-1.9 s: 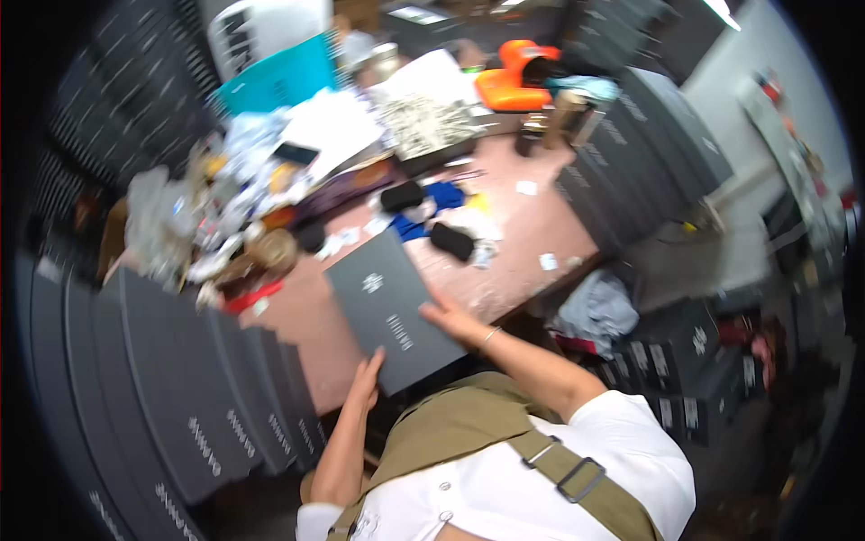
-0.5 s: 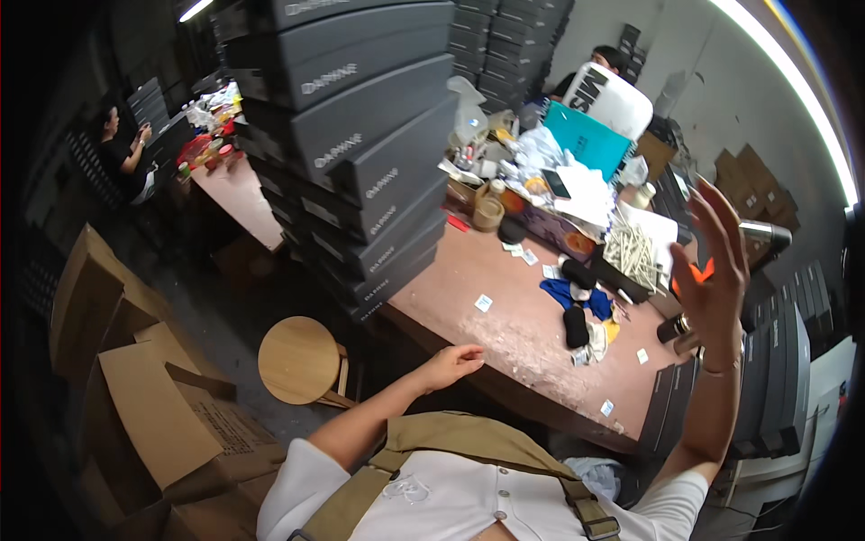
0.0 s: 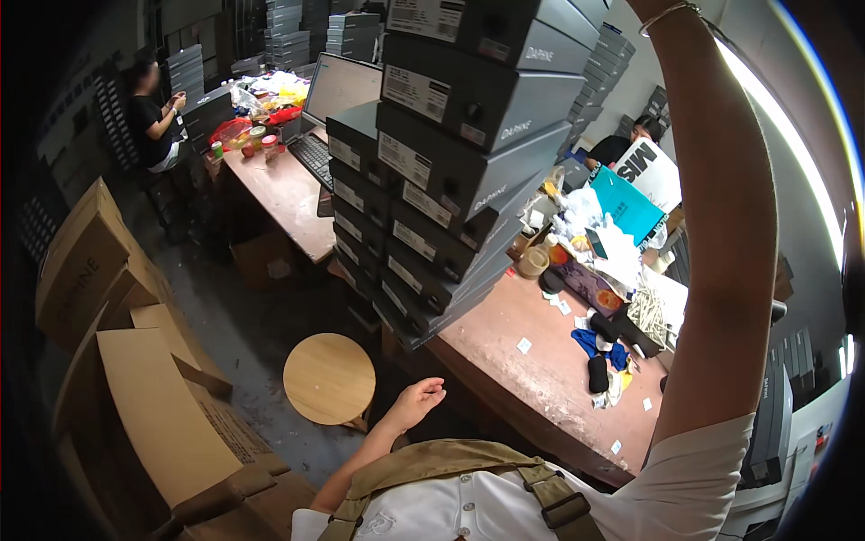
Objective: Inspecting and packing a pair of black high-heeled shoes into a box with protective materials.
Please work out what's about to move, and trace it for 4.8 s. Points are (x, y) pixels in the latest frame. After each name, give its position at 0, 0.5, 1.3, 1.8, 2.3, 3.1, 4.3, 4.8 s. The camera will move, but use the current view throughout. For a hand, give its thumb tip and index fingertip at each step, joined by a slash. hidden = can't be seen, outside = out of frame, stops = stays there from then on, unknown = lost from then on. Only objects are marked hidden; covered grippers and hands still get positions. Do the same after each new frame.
gray shoebox lid: hidden hidden (558, 355) (563, 353) (556, 313) (534, 313) stops
gray shoebox base with white lining: hidden hidden (533, 369) (540, 370) (551, 371) stops
white ribbed protective sheet: hidden hidden hidden hidden (567, 354) (565, 315) (537, 326) (538, 320)
left hand: (443, 392)/(442, 382) (505, 367)/(506, 353) (504, 350)/(497, 355) (518, 347)/(516, 357) (534, 345)/(527, 313) (482, 380)/(493, 363) (515, 375)/(516, 356) (517, 381)/(519, 359)
right hand: outside (734, 83)/(734, 16) (547, 418)/(560, 397) (570, 389)/(553, 393) (503, 366)/(511, 364) (520, 360)/(526, 341) (614, 317)/(619, 318) (598, 388)/(616, 370)

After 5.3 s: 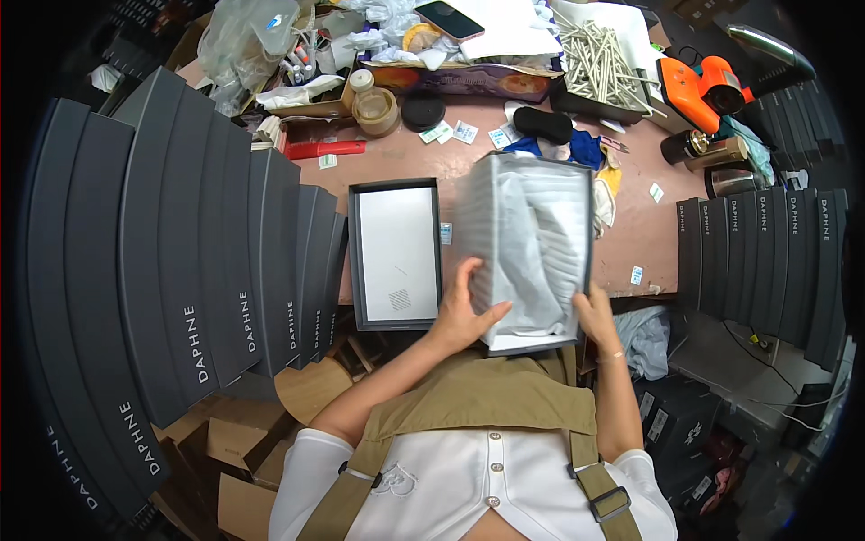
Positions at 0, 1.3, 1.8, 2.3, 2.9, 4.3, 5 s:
gray shoebox base with white lining: (535, 253) (493, 240) stops
white ribbed protective sheet: (476, 230) (497, 243) stops
black high-heeled shoe: hidden (473, 282) (442, 258) (521, 290) (451, 254) (428, 283) (417, 302)
white shoe dust bag: (527, 260) (461, 284) (427, 280) (435, 267) (374, 267) stops
white foam toe insert: hidden hidden hidden hidden (426, 232) (430, 274) (483, 266)
left hand: (506, 307)/(478, 263) (408, 245)/(431, 238) (349, 245)/(383, 235) (363, 252)/(363, 230) (406, 278)/(415, 255) (398, 262)/(432, 263) (382, 278)/(428, 279)
right hand: (578, 295)/(574, 286) (492, 304)/(472, 280) (534, 288)/(536, 258) (568, 295)/(543, 273) (483, 324)/(503, 284) (440, 292)/(446, 281) (406, 289)/(410, 284)

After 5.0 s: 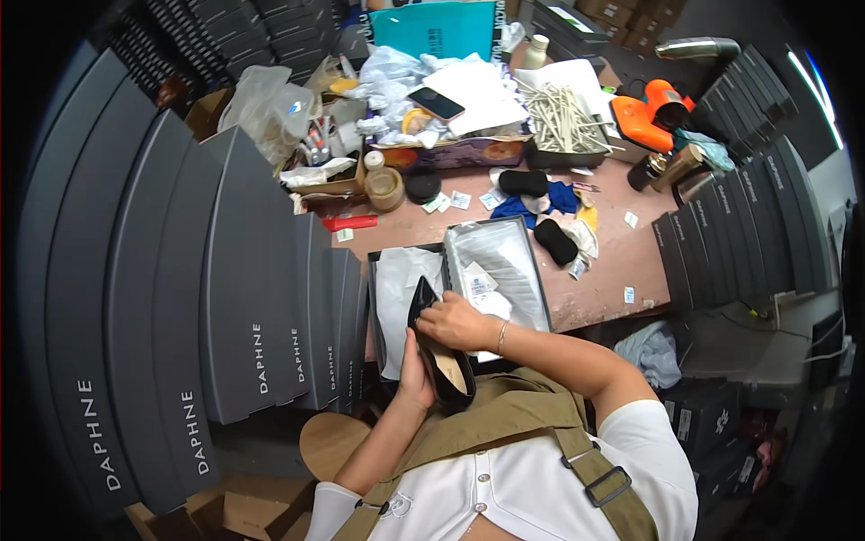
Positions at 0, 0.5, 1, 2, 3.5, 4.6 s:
black high-heeled shoe: (439, 345) (442, 346) (450, 359) (459, 374) (453, 360) (447, 352)
white foam toe insert: (492, 308) (492, 308) (492, 308) (492, 308) (492, 308) (440, 337)
left hand: (407, 327)/(447, 325) (413, 335)/(452, 331) (404, 299)/(434, 307) (422, 301)/(444, 313) (428, 348)/(458, 345) (426, 337)/(456, 335)
right hand: (429, 333)/(432, 329) (444, 364)/(443, 353) (425, 360)/(431, 348) (436, 339)/(445, 336) (462, 370)/(454, 369) (480, 317)/(482, 308)

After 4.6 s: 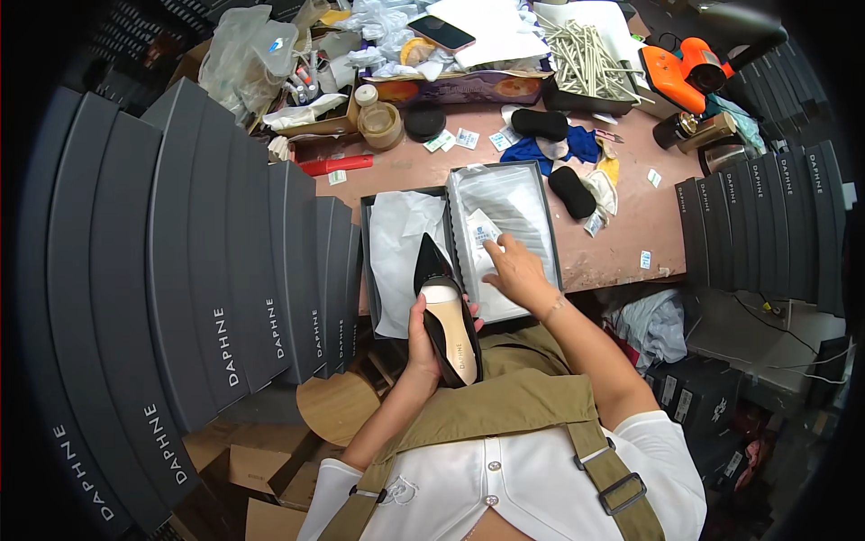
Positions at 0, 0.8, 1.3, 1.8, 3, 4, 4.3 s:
black high-heeled shoe: (446, 311) (452, 312) (452, 309) (467, 312) (510, 277) (489, 292) (490, 295)
white foam toe insert: (439, 293) (444, 292) (445, 288) (457, 288) (502, 269) (482, 283) (485, 285)
white tissue paper wad: hidden hidden (479, 311) (464, 287) hidden hidden hidden
white cleaning cloth: (601, 192) (601, 192) (601, 192) (601, 192) (594, 196) (581, 178) (621, 153)
black oval sponge: (572, 192) (572, 192) (572, 192) (572, 192) (572, 192) (569, 196) (582, 165)
left hand: (423, 295)/(456, 291) (440, 305)/(446, 294) (435, 296)/(432, 276) (450, 295)/(444, 270) (485, 221)/(508, 227) (455, 232)/(488, 234) (452, 227)/(492, 233)
right hand: (485, 271)/(488, 261) (485, 284)/(477, 240) (477, 326)/(482, 291) (465, 306)/(475, 282) (587, 185)/(585, 178) (582, 180)/(576, 176) (617, 152)/(612, 140)

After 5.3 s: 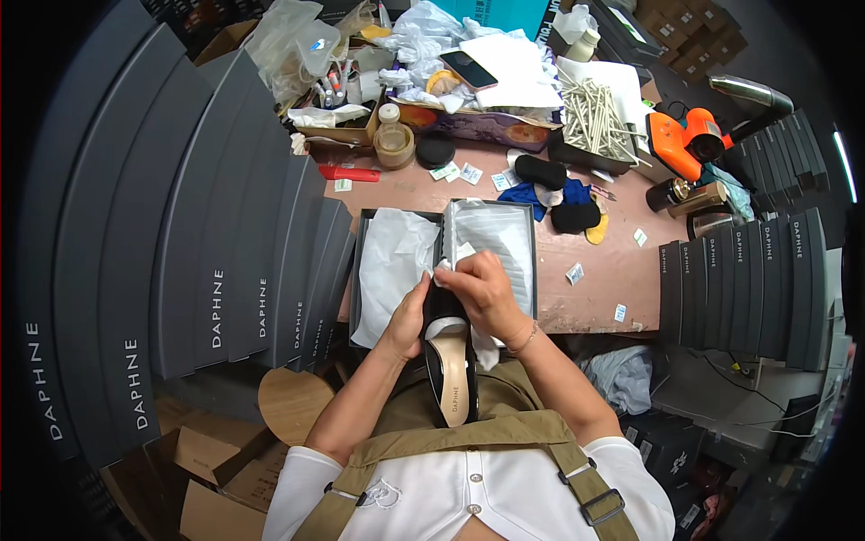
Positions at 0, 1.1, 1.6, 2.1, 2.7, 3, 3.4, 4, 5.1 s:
black high-heeled shoe: (449, 345) (419, 318) (406, 315) (405, 318) (430, 333) (450, 338) (453, 341) (444, 338) (442, 330)
white foam toe insert: (446, 326) (415, 310) (402, 307) (400, 310) (420, 319) (448, 324) (446, 324) (442, 323) (441, 314)
white cleaning cloth: (466, 304) (396, 104) (407, 113) (394, 122) (419, 294) (450, 273) (456, 297) (473, 285) (473, 227)
left hand: (422, 274)/(453, 278) (387, 262)/(425, 268) (373, 263)/(410, 267) (368, 265)/(407, 266) (400, 263)/(437, 269) (426, 269)/(461, 277) (409, 266)/(461, 281) (406, 261)/(459, 277) (420, 279)/(444, 274)
right hand: (454, 298)/(439, 286) (392, 114)/(392, 110) (412, 122)/(419, 103) (397, 130)/(398, 109) (445, 313)/(426, 301) (462, 303)/(447, 288) (457, 311)/(443, 300) (480, 300)/(474, 288) (476, 234)/(470, 226)

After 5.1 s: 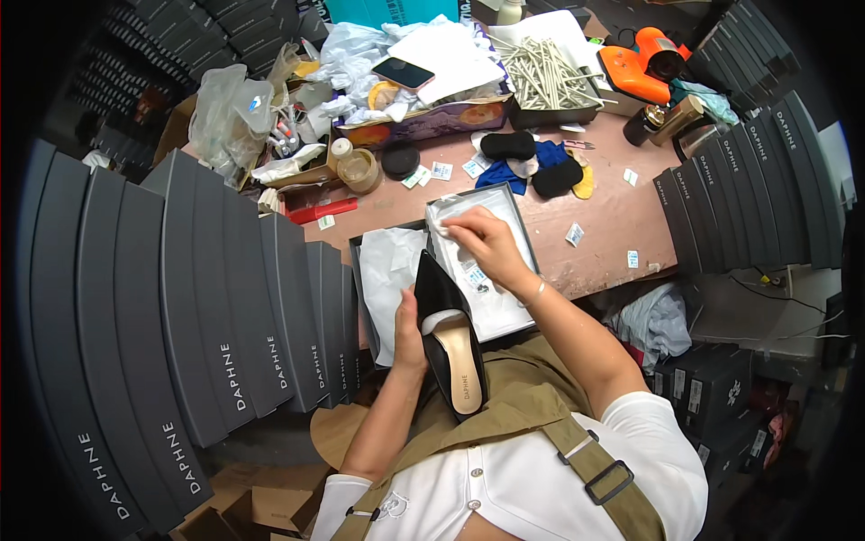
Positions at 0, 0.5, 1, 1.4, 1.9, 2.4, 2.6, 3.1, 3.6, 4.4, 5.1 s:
black high-heeled shoe: (449, 334) (426, 342) (441, 363) (444, 370) (441, 365) (433, 319) (445, 324) (451, 308) (488, 308) (497, 335) (458, 302)
white foam toe insert: (443, 319) (415, 316) (436, 342) (440, 352) (436, 344) (439, 318) (441, 309) (444, 286) (478, 297) (494, 322) (454, 286)
white cleaning cloth: (447, 227) (483, 317) (470, 337) (471, 344) (483, 240) (498, 291) (467, 308) (566, 227) stops
black oval sponge: (507, 145) (507, 145) (507, 145) (507, 145) (507, 145) (507, 145) (507, 145) (507, 145) (508, 145) (477, 194) (486, 305)
left hand: (412, 293)/(437, 280) (413, 317)/(445, 315) (442, 347)/(459, 327) (448, 356)/(465, 334) (433, 352)/(476, 330) (452, 334)/(409, 294) (464, 341)/(421, 301) (432, 299)/(462, 293) (478, 298)/(475, 283) (493, 334)/(473, 287) (439, 324)/(415, 291)
right hand: (453, 233)/(446, 226) (494, 322)/(485, 311) (475, 355)/(465, 345) (476, 358)/(467, 347) (488, 243)/(483, 235) (500, 291)/(498, 285) (469, 313)/(467, 304) (548, 208)/(551, 204) (511, 160)/(505, 143) (470, 215)/(475, 211) (475, 313)/(478, 285)

